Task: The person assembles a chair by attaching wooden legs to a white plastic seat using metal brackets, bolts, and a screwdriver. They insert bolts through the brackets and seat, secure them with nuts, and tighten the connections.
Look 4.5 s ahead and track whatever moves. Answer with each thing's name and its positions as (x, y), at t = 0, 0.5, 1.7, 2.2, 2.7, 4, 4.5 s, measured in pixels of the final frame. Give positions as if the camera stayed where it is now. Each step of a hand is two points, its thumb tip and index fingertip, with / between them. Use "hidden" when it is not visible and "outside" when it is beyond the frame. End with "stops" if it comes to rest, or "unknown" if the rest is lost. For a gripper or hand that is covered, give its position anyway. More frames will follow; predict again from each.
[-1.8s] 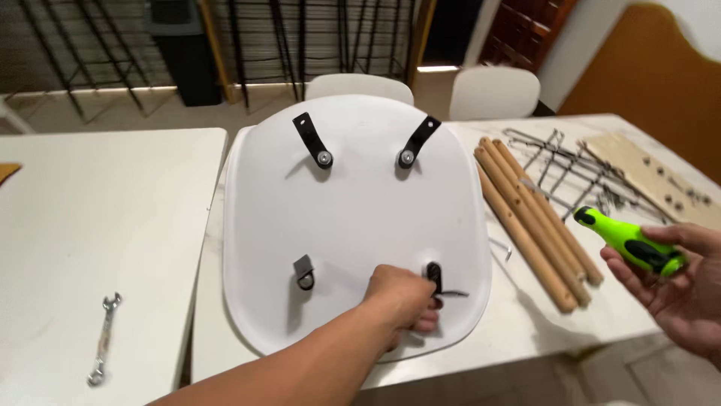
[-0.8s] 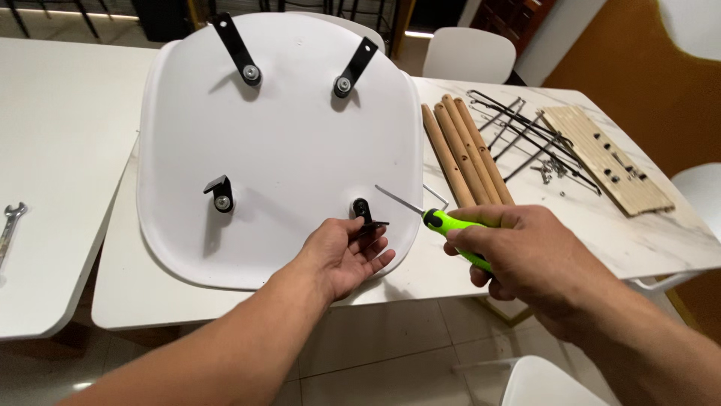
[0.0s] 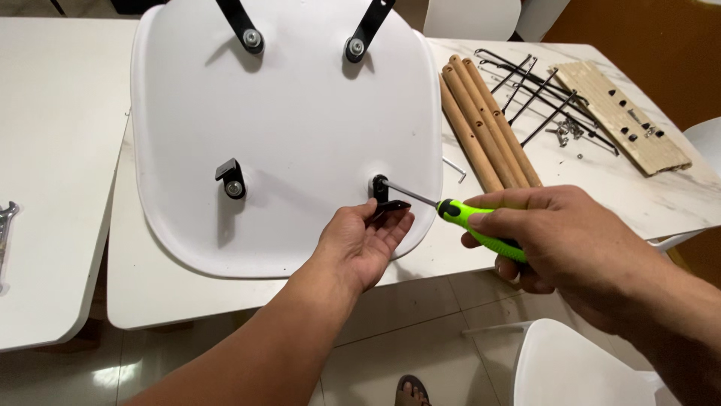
green and black screwdriver: (469, 219) (466, 224) (460, 205) (455, 192) (457, 186) (463, 170) (458, 175)
black metal angle bracket: (384, 200) (386, 204) (389, 194) (389, 193) (391, 195) (390, 192) (386, 181)
left hand: (372, 204)/(385, 206) (372, 207)/(384, 209) (383, 196)/(379, 208) (381, 194)/(379, 207) (384, 195)/(382, 208) (386, 192)/(381, 207) (378, 178)/(380, 203)
right hand: (477, 216)/(468, 225) (478, 221)/(471, 233) (478, 189)/(472, 210) (474, 177)/(475, 193) (479, 156)/(485, 178) (468, 164)/(471, 129) (458, 196)/(469, 156)

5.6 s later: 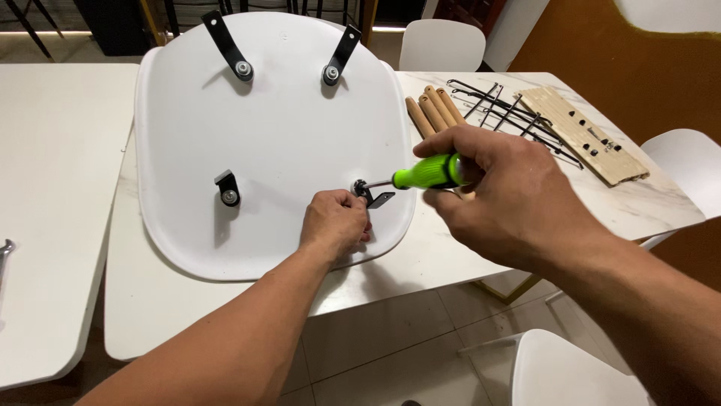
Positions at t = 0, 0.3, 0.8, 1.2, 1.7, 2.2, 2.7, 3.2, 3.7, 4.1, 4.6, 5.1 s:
green and black screwdriver: (419, 175) (422, 173) (423, 171) (425, 176) (417, 192) (426, 175) (414, 172) (423, 179) (417, 182) (440, 172) (461, 190) (430, 169)
right hand: (419, 186)/(419, 148) (437, 160)/(450, 176) (435, 167)/(430, 154) (441, 156)/(446, 149) (420, 173)/(442, 177) (410, 185)/(426, 171) (422, 196)/(408, 168) (430, 197)/(408, 171) (419, 206)/(407, 183) (459, 195)/(447, 163) (427, 183)/(433, 173) (404, 160)/(412, 160)

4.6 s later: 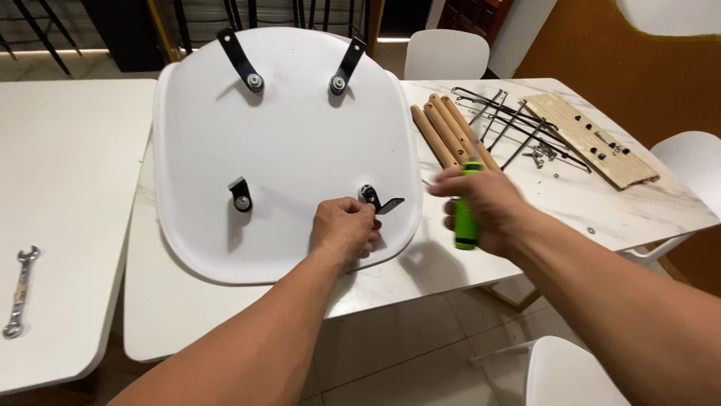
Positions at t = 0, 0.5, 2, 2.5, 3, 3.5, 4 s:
green and black screwdriver: (467, 197) (436, 176) (472, 234) (461, 239) (477, 227) (568, 202) (586, 187)
black metal angle bracket: (380, 204) (376, 215) (400, 252) (408, 248) (439, 236) (535, 207) (560, 196)
white plastic chair seat: (287, 155) (289, 148) (314, 180) (305, 179) stops
left hand: (370, 208)/(375, 221) (367, 213)/(371, 224) (390, 253)/(394, 263) (396, 248)/(399, 258) (430, 228)/(428, 241) (526, 205)/(529, 209) (547, 190)/(548, 192)
right hand: (433, 190)/(439, 180) (411, 168)/(418, 168) (440, 239)/(453, 222) (419, 219)/(415, 232) (438, 225)/(438, 228) (539, 198)/(533, 200) (564, 189)/(568, 192)

